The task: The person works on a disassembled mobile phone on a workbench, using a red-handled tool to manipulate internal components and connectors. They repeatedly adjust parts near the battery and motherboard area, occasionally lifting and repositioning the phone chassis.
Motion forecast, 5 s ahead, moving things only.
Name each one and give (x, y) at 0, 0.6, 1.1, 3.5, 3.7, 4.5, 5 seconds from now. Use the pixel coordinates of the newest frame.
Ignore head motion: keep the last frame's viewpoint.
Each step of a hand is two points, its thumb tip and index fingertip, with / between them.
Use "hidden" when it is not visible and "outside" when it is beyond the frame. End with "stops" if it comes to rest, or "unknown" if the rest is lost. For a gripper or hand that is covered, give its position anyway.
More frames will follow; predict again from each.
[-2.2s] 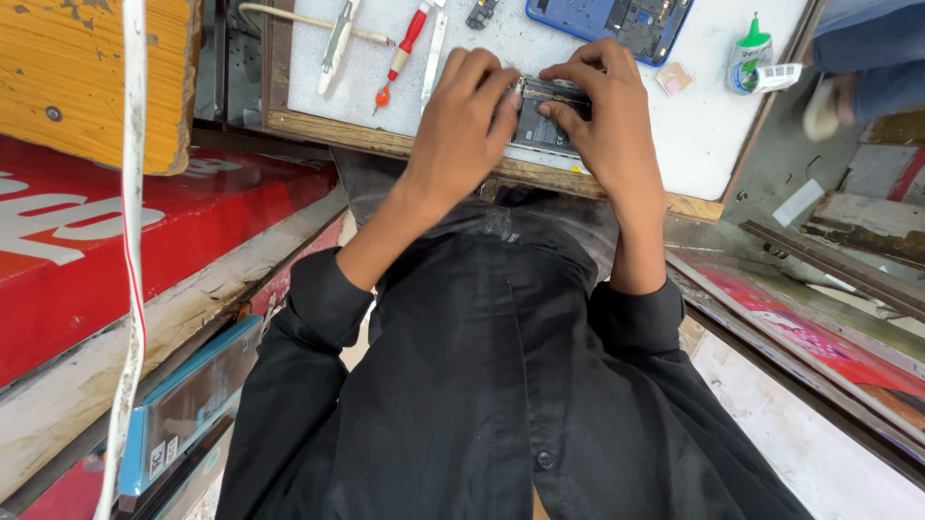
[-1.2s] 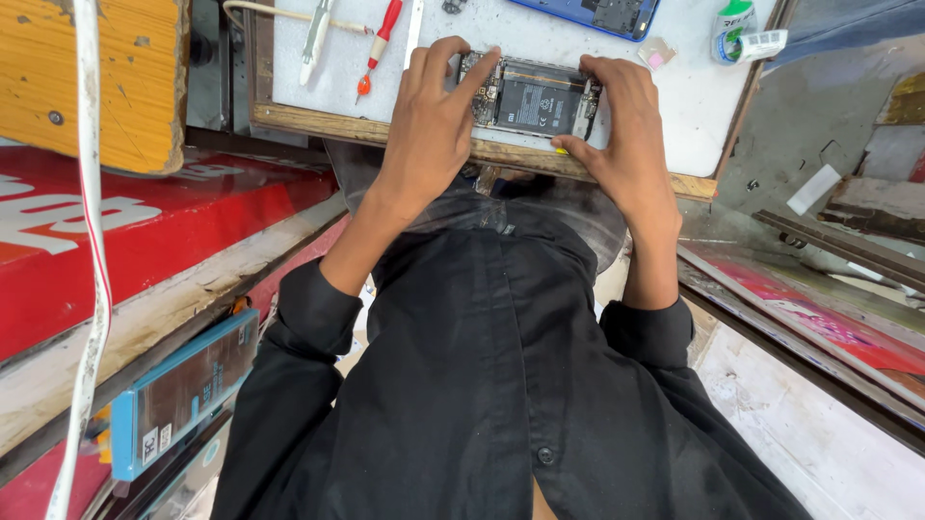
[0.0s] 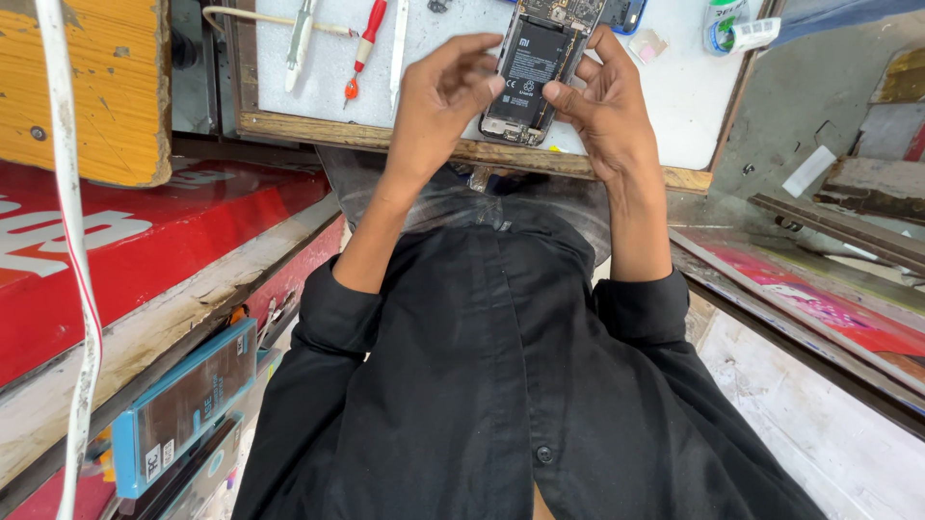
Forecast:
opened phone chassis with battery: (541, 61) (538, 58) (556, 64) (533, 84) stops
phone display panel with flex cable: hidden hidden hidden hidden (630, 29) (630, 122) (606, 112)
right hand: (543, 87)/(563, 38) (549, 87)/(563, 41) (574, 92)/(598, 41) (698, 46)/(669, 21) (717, 41)/(666, 51) (686, 106)/(684, 102) (654, 110)/(576, 93)

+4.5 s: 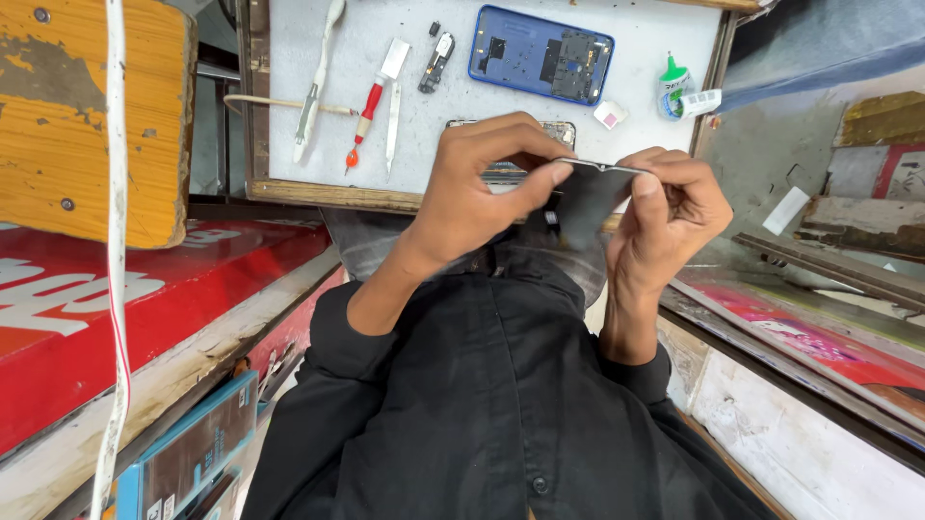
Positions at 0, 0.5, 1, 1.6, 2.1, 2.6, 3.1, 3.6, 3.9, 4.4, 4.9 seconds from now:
opened phone chassis with battery: (510, 152) (510, 152) (517, 148) (511, 148) (488, 119) (453, 128) (456, 137) (472, 120) (501, 136) (532, 152) (554, 169)
phone display panel with flex cable: (596, 185) (577, 174) (661, 133) (715, 142) (653, 153) (569, 162) (551, 172) (568, 160) (578, 169) (572, 169) (581, 172)
left hand: (565, 166)/(568, 152) (548, 117)/(548, 110) (500, 185)/(531, 127) (500, 190)/(545, 134) (477, 156)/(497, 69) (432, 158)/(465, 91) (441, 167)/(469, 87) (466, 171)/(474, 72) (493, 186)/(506, 86) (523, 208)/(527, 109) (534, 226)/(541, 134)
right hand: (644, 170)/(644, 164) (618, 172)/(551, 156) (650, 179)/(646, 137) (688, 191)/(686, 140) (610, 209)/(628, 142) (544, 238)/(589, 141) (525, 237)/(574, 141) (536, 232)/(589, 135) (554, 223)/(587, 133) (565, 220)/(581, 138) (570, 214)/(580, 135)

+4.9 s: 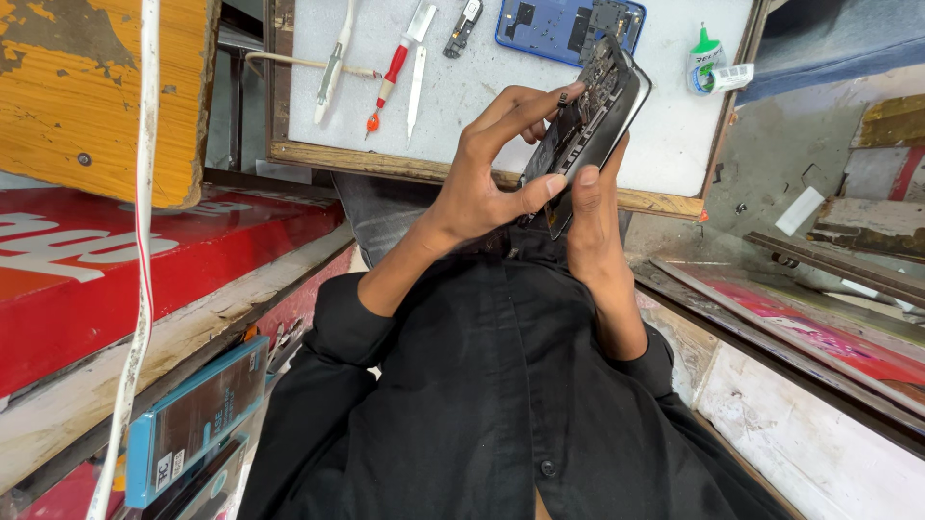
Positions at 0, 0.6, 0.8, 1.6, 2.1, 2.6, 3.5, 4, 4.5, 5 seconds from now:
opened phone chassis with battery: (581, 130) (589, 134) (589, 133) (559, 118) (550, 120) (539, 124) (570, 122) (578, 122) (579, 130) (580, 138)
phone display panel with flex cable: (607, 137) (614, 140) (611, 139) (612, 142) (607, 140) (590, 123) (603, 122) (600, 127) (602, 136) hidden
left hand: (557, 188)/(569, 94) (570, 196)/(582, 111) (572, 190)/(582, 104) (546, 176)/(546, 84) (536, 180)/(537, 84) (526, 183)/(527, 90) (552, 197)/(552, 107) (559, 206)/(563, 119) (557, 212)/(569, 123) (470, 144)/(459, 101)
right hand: (596, 175)/(605, 103) (597, 178)/(610, 105) (599, 173)/(608, 104) (617, 177)/(608, 119) (590, 200)/(625, 113) (557, 201)/(603, 116) (566, 195)/(609, 108) (581, 189)/(609, 109) (591, 187)/(611, 112) (653, 125)/(645, 95)

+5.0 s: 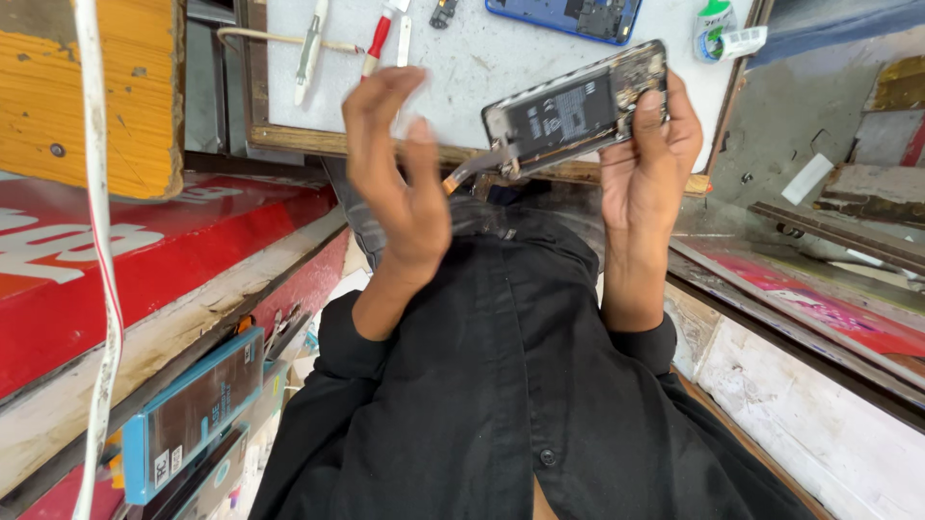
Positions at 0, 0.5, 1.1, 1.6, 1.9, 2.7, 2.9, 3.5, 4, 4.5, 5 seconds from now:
opened phone chassis with battery: (575, 111) (573, 95) (544, 94) (535, 99) (535, 100) (538, 103) (534, 99) (535, 104) (538, 108) (541, 109) (552, 100)
left hand: (453, 122)/(442, 73) (491, 123)/(488, 94) (474, 103)/(474, 91) (472, 101)/(463, 72) (516, 106)/(519, 81) (527, 106)/(533, 87) (523, 106)/(532, 84) (519, 113)/(529, 86) (517, 114)/(533, 88) (524, 119)/(536, 90) (480, 101)/(461, 51)
right hand: (654, 96)/(646, 63) (644, 90)/(638, 67) (597, 92)/(599, 68) (578, 103)/(584, 81) (575, 106)/(585, 83) (575, 90)/(584, 74) (576, 85)/(582, 72) (571, 83)/(583, 83) (575, 88)/(587, 87) (578, 87)/(590, 89) (595, 74)/(605, 73)

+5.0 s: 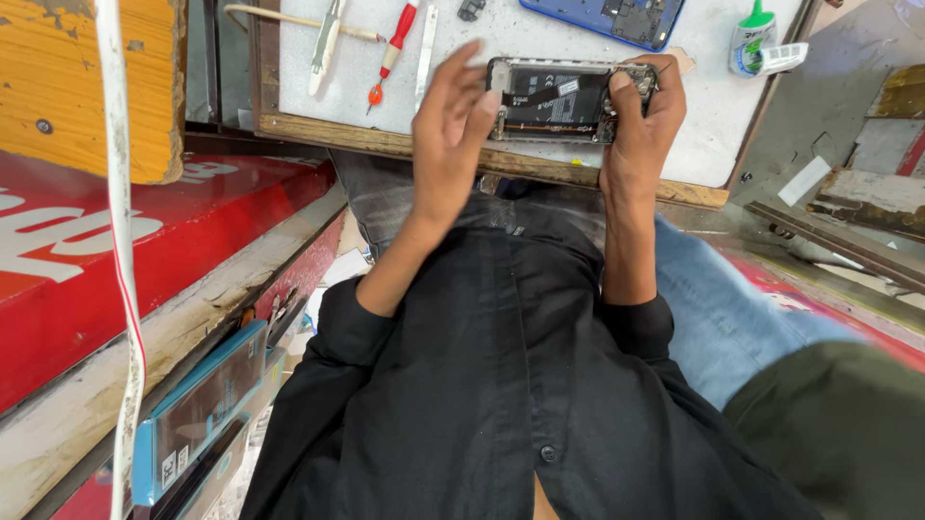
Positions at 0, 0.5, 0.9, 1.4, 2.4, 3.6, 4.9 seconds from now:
opened phone chassis with battery: (569, 101) (568, 101) (563, 103) (565, 72) (554, 73) (563, 71) (548, 99)
left hand: (495, 102)/(479, 48) (519, 99)/(510, 48) (517, 106)/(517, 63) (521, 97)/(516, 85) (563, 63)/(557, 40) (547, 88)/(553, 50) (517, 81)/(537, 53)
right hand: (616, 76)/(626, 76) (612, 73)/(621, 67) (605, 75)/(613, 66) (563, 97)/(589, 32) (557, 87)/(582, 47) (576, 82)/(591, 43) (595, 117)/(600, 78)

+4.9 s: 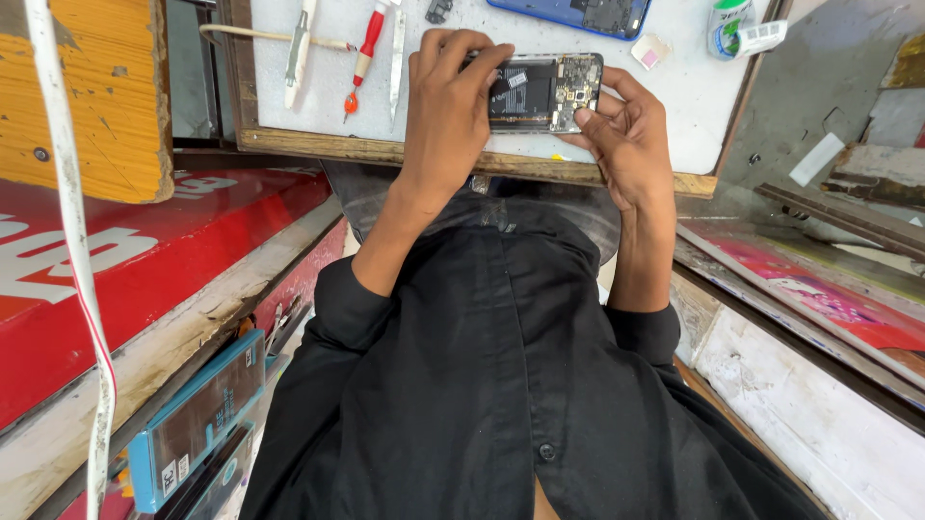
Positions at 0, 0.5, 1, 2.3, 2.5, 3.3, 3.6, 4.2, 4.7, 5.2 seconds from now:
small black phone speaker module: (439, 9) (439, 9) (439, 9) (439, 9) (439, 9) hidden hidden hidden hidden (494, 92)
left hand: (492, 78)/(510, 49) (521, 117)/(546, 88) (525, 122)/(544, 89) (526, 123)/(540, 90) (538, 129)/(543, 95) (563, 171)/(555, 94) (558, 178)/(547, 105) (475, 24)/(467, 26) unknown
right hand: (575, 110)/(578, 70) (597, 103)/(603, 86) (587, 127)/(566, 95) (589, 123)/(570, 95) (596, 124)/(586, 100) (589, 113)/(581, 89) (573, 132)/(573, 73) (561, 134)/(576, 75) (576, 105)/(584, 70) (510, 119)/(506, 105)

